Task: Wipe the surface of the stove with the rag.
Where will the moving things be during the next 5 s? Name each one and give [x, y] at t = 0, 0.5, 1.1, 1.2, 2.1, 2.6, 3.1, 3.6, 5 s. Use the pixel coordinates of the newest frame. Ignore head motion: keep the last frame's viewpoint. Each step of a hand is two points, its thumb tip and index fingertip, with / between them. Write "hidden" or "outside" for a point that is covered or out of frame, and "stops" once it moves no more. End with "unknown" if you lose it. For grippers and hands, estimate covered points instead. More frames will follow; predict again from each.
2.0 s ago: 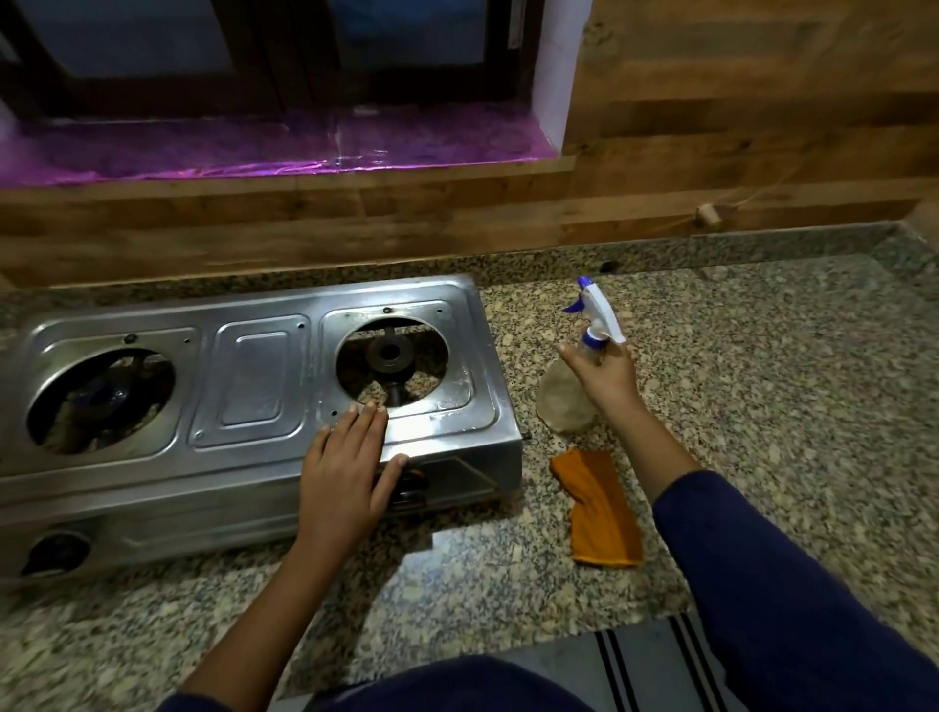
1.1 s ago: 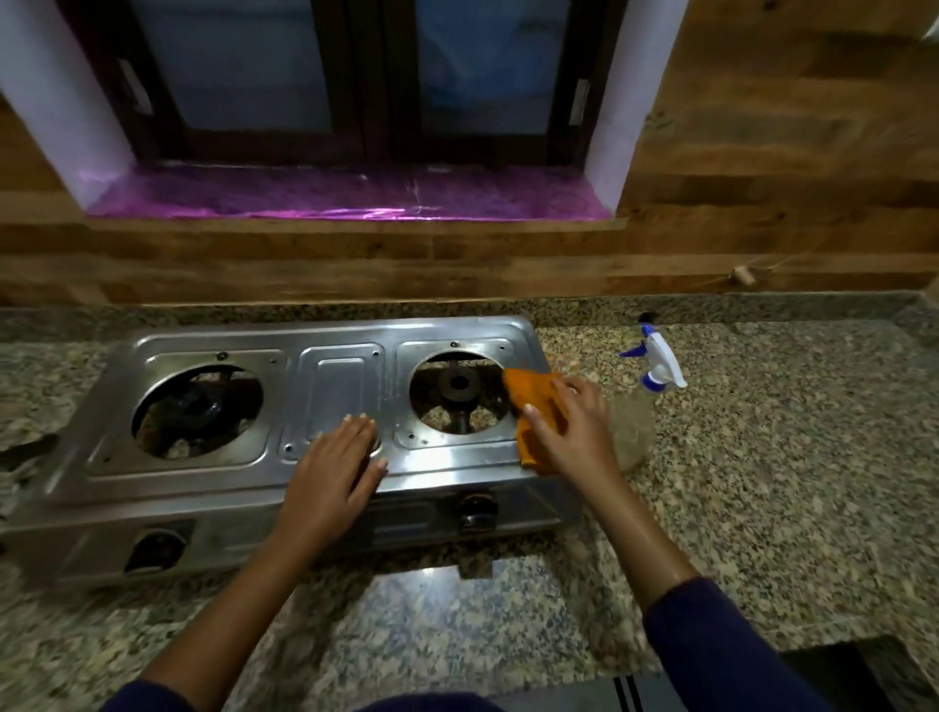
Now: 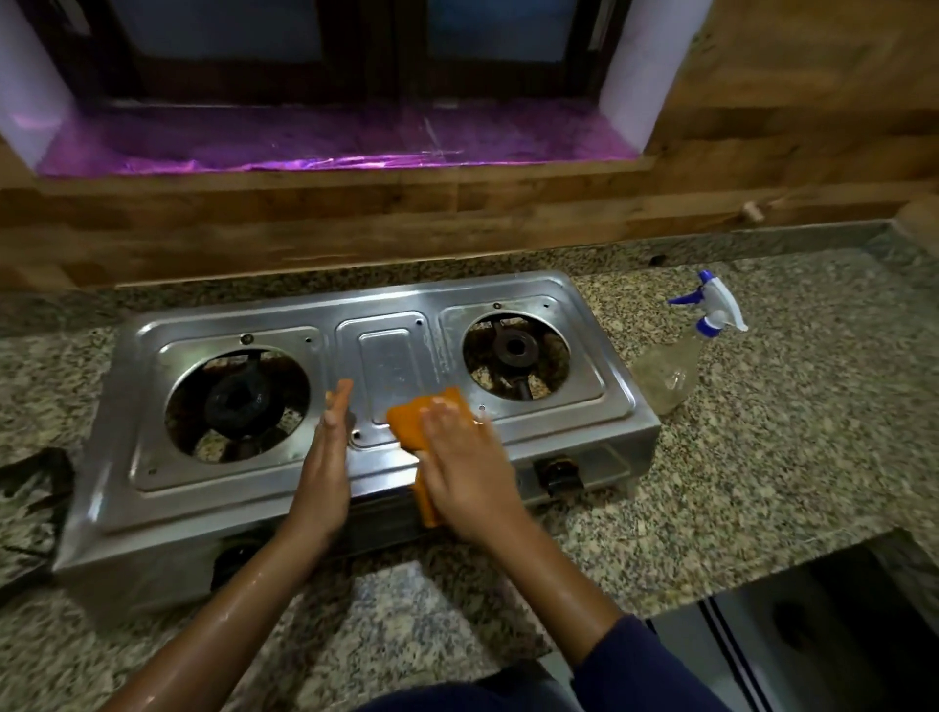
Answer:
orange rag: [430, 437] [601, 377] [537, 273] [515, 273] [441, 420] [377, 297] [326, 382] [475, 417] [78, 508]
left hand: [338, 409]/[351, 380] [425, 403]/[399, 367] [434, 398]/[409, 363] [434, 398]/[409, 363] [365, 394]/[353, 367] [312, 455]/[310, 424] [304, 462]/[293, 419] [312, 453]/[290, 421] outside/[60, 515]
right hand: [424, 452]/[428, 409] [588, 380]/[616, 348] [521, 279]/[537, 257] [500, 277]/[511, 254] [427, 450]/[410, 398] [362, 310]/[377, 275] [329, 400]/[307, 370] [478, 436]/[456, 392] [55, 544]/[55, 484]

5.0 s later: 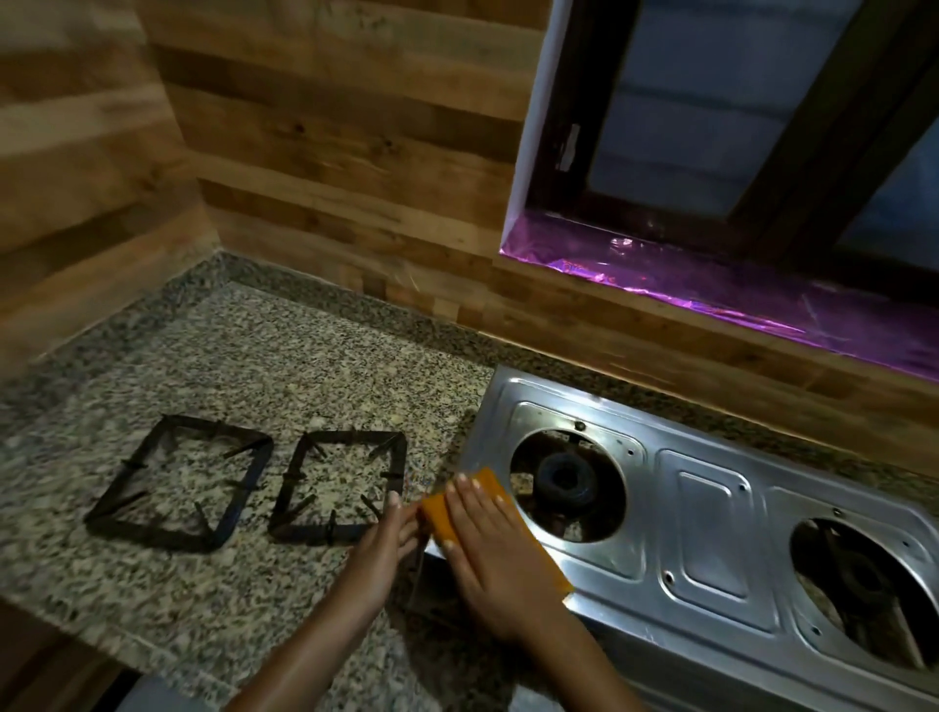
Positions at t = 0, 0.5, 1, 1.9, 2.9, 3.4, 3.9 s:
orange rag: [481, 523] [661, 544] [624, 410] [506, 532] [471, 518] [825, 662] [550, 548]
left hand: [400, 497]/[426, 503] [486, 500]/[464, 455] [485, 504]/[470, 460] [432, 481]/[421, 442] [363, 467]/[401, 453] [493, 497]/[485, 455] [500, 493]/[485, 456]
right hand: [445, 536]/[449, 484] [648, 543]/[652, 496] [595, 395]/[611, 378] [460, 560]/[458, 502] [428, 544]/[426, 496] [776, 634]/[786, 601] [495, 541]/[508, 494]

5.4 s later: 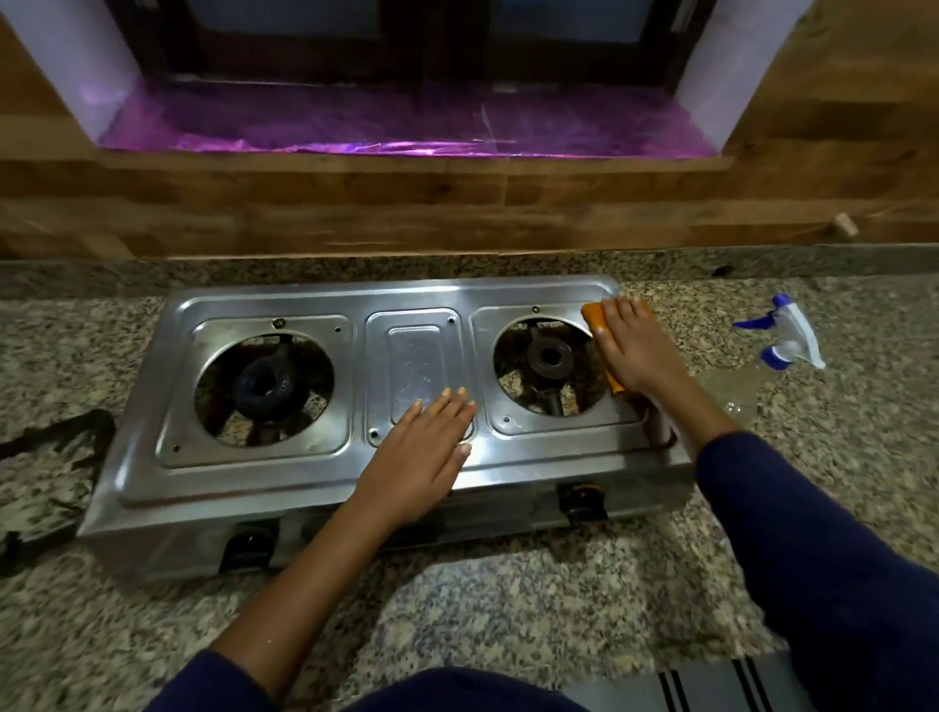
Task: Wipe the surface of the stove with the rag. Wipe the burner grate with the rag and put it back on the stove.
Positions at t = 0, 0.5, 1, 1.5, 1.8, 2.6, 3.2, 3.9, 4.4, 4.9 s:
orange rag: [609, 341] [640, 407] [441, 406] [224, 489] [167, 376] [17, 555] [16, 562] outside outside outside
black square burner grate: [41, 489] [41, 489] [41, 489] [41, 489] [41, 489] [40, 502] outside outside outside outside
left hand: [466, 443]/[472, 400] [462, 441]/[466, 398] [260, 462]/[250, 409] [92, 518]/[107, 483] [75, 518]/[108, 490] outside outside outside outside outside
right hand: [601, 326]/[614, 302] [613, 401]/[622, 371] [391, 403]/[409, 361] [153, 508]/[196, 455] [125, 383]/[157, 339] [25, 514]/[12, 505] [22, 483]/outside outside outside outside

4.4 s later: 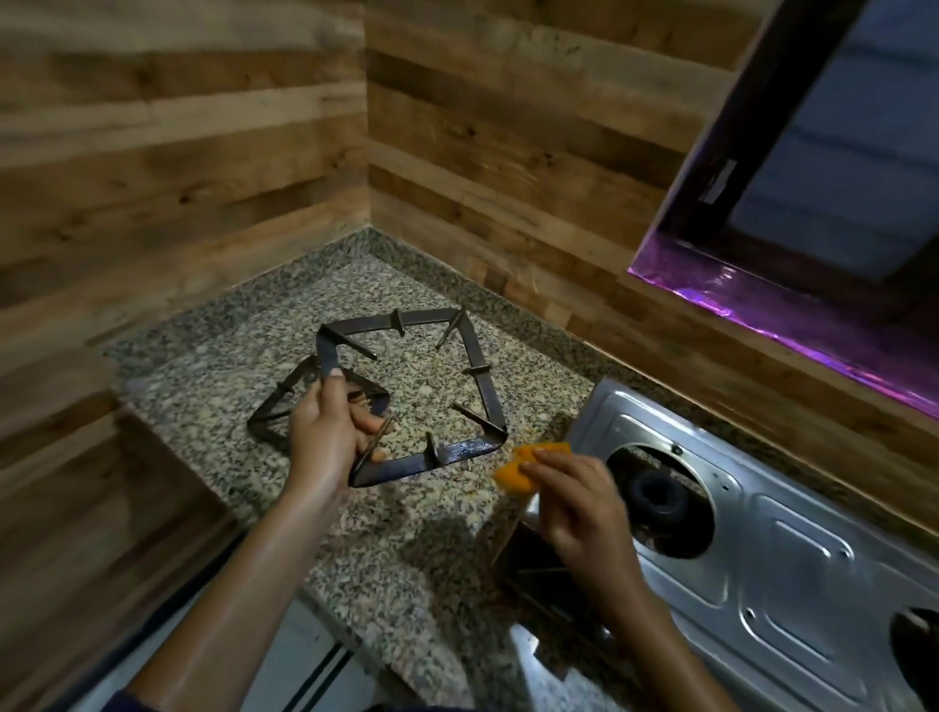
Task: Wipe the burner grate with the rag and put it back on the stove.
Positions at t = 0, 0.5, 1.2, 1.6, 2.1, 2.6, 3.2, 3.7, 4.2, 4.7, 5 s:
orange rag: [528, 467] [545, 414] [520, 409] [497, 391] [510, 411] [483, 446] [467, 410] [443, 350] [658, 615] outside outside
black square burner grate: [412, 393] [438, 417] [475, 423] [461, 432] [418, 436] [398, 434] [398, 432] [415, 414] [610, 502] [860, 695] outside
left hand: [334, 369]/[359, 390] [363, 377]/[382, 403] [439, 387]/[440, 422] [433, 388]/[431, 423] [435, 365]/[413, 389] [263, 329]/[354, 385] [345, 379]/[369, 426] [368, 346]/[386, 397] [580, 413]/[579, 470] [835, 580]/[843, 652] outside
right hand: [549, 491]/[529, 458] [579, 437]/[559, 412] [543, 349]/[546, 320] [512, 353]/[512, 317] [480, 364]/[492, 329] [478, 380]/[475, 376] [476, 358]/[489, 346] [448, 332]/[450, 297] [736, 588]/[731, 564] outside outside

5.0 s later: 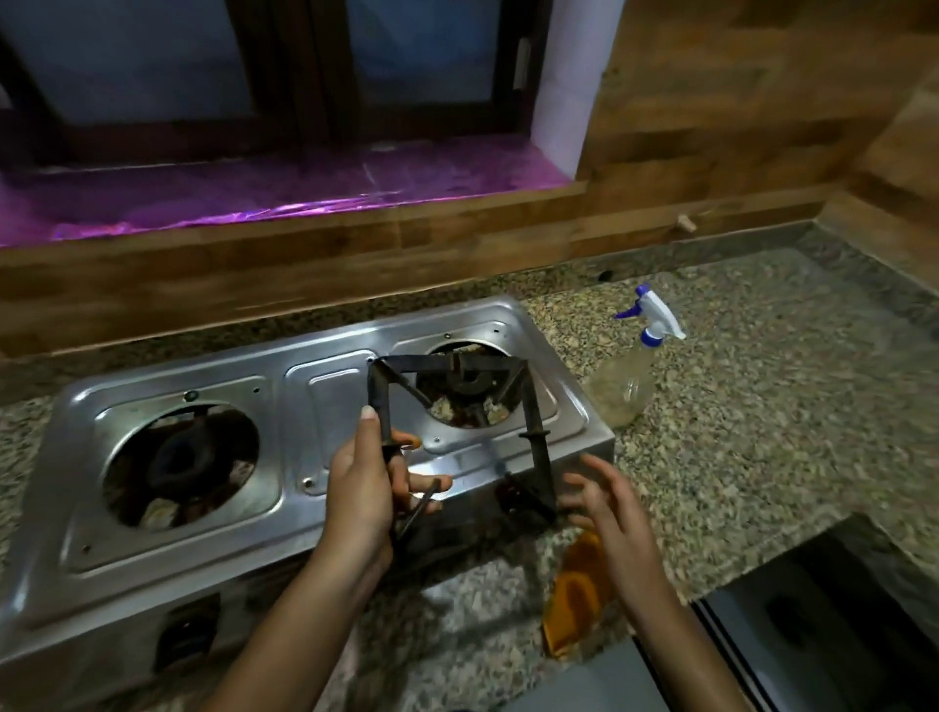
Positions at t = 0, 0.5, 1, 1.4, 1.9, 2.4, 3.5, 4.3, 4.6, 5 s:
orange rag: [578, 593] [578, 593] [578, 593] [578, 593] [578, 593] [578, 593] [578, 593] [563, 592] [552, 606] [277, 670]
black square burner grate: [462, 448] [483, 383] [485, 388] [485, 393] [470, 384] [467, 385] [470, 384] [469, 376] stops
left hand: [366, 411]/[413, 441] [431, 370]/[405, 370] [425, 411]/[420, 407] [448, 420]/[448, 419] [449, 413]/[444, 419] [449, 415]/[446, 418] [458, 414]/[451, 411] [551, 597]/[551, 590] [488, 636]/[500, 612] outside/[78, 707]
right hand: [579, 487]/[578, 460] [560, 382]/[546, 386] [541, 329]/[534, 337] [518, 332]/[512, 340] [490, 329]/[484, 331] [499, 324]/[488, 322] [518, 327]/[494, 324] [566, 563]/[592, 550] [544, 577]/[563, 573] outside

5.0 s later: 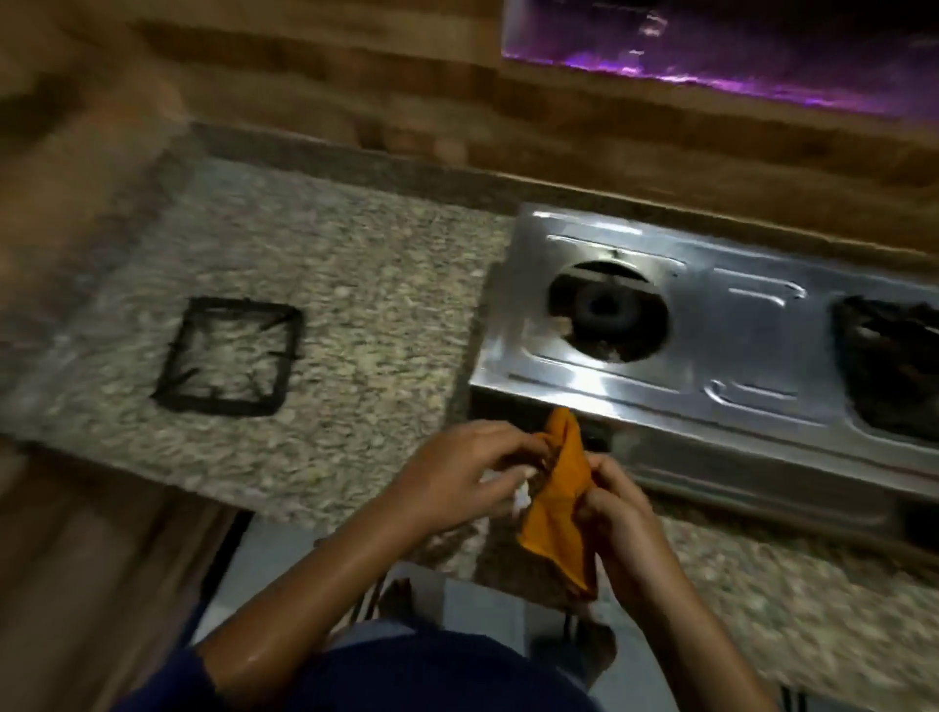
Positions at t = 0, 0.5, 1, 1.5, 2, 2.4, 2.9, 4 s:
orange rag: [559, 504] [288, 402] [305, 377] [270, 317] [415, 254] [398, 231] [349, 252] [371, 276]
black square burner grate: [230, 357] [189, 352] [192, 339] [196, 221] [209, 181] [179, 212] [159, 231] [210, 291]
left hand: [532, 467]/[547, 448] [161, 353]/[144, 360] [179, 322]/[192, 341] [147, 228]/[199, 251] [135, 182]/[197, 217] [103, 186]/[200, 239] [123, 211]/[217, 283] [152, 237]/[234, 315]
right hand: [578, 512]/[563, 485] [282, 377]/[296, 367] [295, 347]/[322, 324] [273, 355]/[261, 315] [428, 298]/[401, 255] [438, 261]/[401, 243] [340, 222]/[319, 228] [392, 244]/[369, 239]

